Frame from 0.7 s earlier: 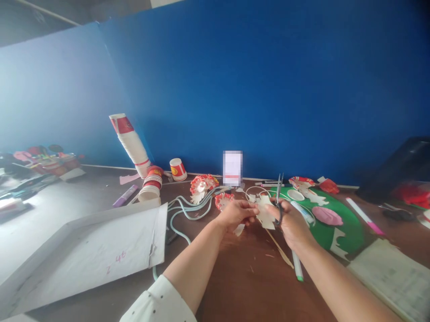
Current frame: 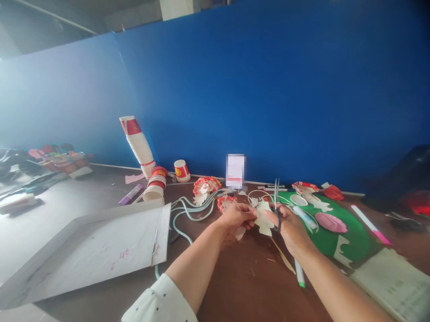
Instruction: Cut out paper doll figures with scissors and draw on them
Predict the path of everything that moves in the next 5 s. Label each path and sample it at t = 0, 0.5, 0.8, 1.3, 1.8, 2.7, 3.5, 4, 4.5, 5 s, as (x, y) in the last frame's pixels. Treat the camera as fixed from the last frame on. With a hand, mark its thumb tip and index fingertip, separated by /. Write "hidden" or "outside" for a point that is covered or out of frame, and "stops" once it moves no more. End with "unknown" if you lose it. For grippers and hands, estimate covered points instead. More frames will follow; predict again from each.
white paper doll cutout: (263, 217) (263, 218) (264, 219) (264, 221) (263, 222) (263, 215) (268, 226) (268, 226) (271, 220) (269, 213)
left hand: (262, 214)/(257, 215) (260, 216)/(257, 217) (260, 216)/(257, 217) (263, 216)/(259, 218) (259, 209)/(255, 219) (266, 215)/(267, 219) (264, 225)/(260, 225) (263, 226)/(260, 224) (262, 225)/(260, 225) (254, 212)/(255, 211)
right hand: (264, 210)/(265, 204) (263, 212)/(264, 203) (264, 211)/(266, 205) (263, 213)/(262, 207) (262, 213)/(261, 207) (265, 210)/(263, 216) (264, 214)/(264, 207) (264, 213)/(265, 208) unknown

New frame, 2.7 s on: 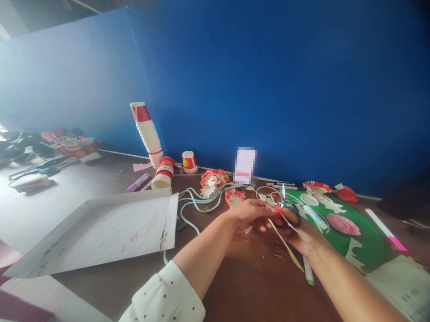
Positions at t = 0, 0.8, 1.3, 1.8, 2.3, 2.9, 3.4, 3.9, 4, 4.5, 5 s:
black-handled scissors: (286, 205) (286, 205) (287, 206) (291, 205) (295, 204) (287, 204) stops
white paper doll cutout: (274, 212) (278, 223) (278, 223) (282, 218) (279, 210) (274, 205) (273, 201) (269, 199) (269, 198) (261, 192) (267, 194)
left hand: (279, 212)/(279, 216) (275, 221)/(271, 221) (274, 222)/(270, 220) (272, 222)/(270, 221) (263, 208)/(264, 207) (271, 204)/(264, 205) (269, 205)/(263, 204) (266, 203)/(262, 199) (269, 204)/(264, 200) (262, 198)/(258, 198) (265, 201)/(260, 199)
right hand: (276, 207)/(274, 213) (275, 210)/(275, 204) (276, 210)/(276, 204) unknown

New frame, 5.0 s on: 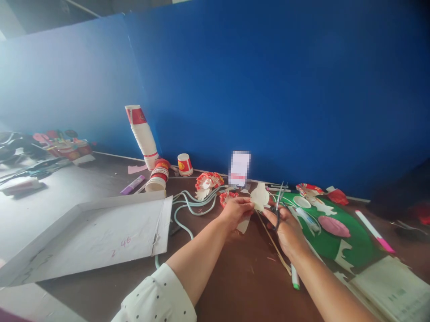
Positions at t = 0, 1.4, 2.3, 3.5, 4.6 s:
left hand: (258, 204)/(254, 201) (263, 207)/(255, 206) stops

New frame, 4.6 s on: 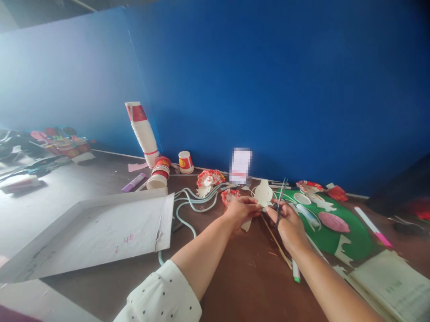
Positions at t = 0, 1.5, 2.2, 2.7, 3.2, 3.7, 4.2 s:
black-handled scissors: (279, 205) (279, 205) (279, 205) (279, 206) (284, 206) (288, 202) (286, 201)
white paper doll cutout: (263, 194) (263, 194) (265, 193) (264, 193) (263, 194) (261, 201) (263, 206)
left hand: (264, 205)/(257, 202) (264, 205)/(257, 203) (265, 204)/(257, 203) (265, 204)/(257, 203) (263, 201)/(258, 200) (258, 199)/(251, 201) (263, 205)/(255, 205)
right hand: (265, 208)/(270, 199) (265, 207)/(270, 200) (266, 205)/(271, 200) (266, 208)/(271, 200) (270, 206)/(272, 197) (274, 203)/(275, 195) (273, 203)/(274, 193)

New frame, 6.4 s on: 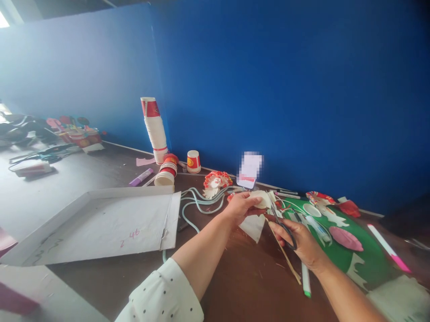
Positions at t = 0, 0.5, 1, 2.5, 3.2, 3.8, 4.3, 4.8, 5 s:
right hand: (270, 223)/(265, 220) (269, 225)/(264, 219) (269, 224)/(263, 219) (270, 223)/(269, 228) (270, 223)/(267, 226) (270, 225)/(264, 220) (270, 224)/(264, 221) stops

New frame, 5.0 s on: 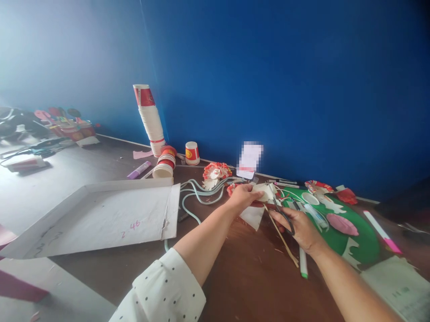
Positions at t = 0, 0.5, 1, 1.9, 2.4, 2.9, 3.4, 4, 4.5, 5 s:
white paper doll cutout: (265, 192) (265, 192) (265, 192) (263, 197) (265, 199) (267, 202) (269, 202) (270, 201) stops
right hand: (271, 212)/(266, 212) (271, 211)/(271, 219) (271, 210)/(275, 222) (271, 214)/(274, 224) (271, 212)/(278, 226) (273, 212)/(278, 226) (274, 212)/(279, 226) (273, 211)/(279, 225) stops

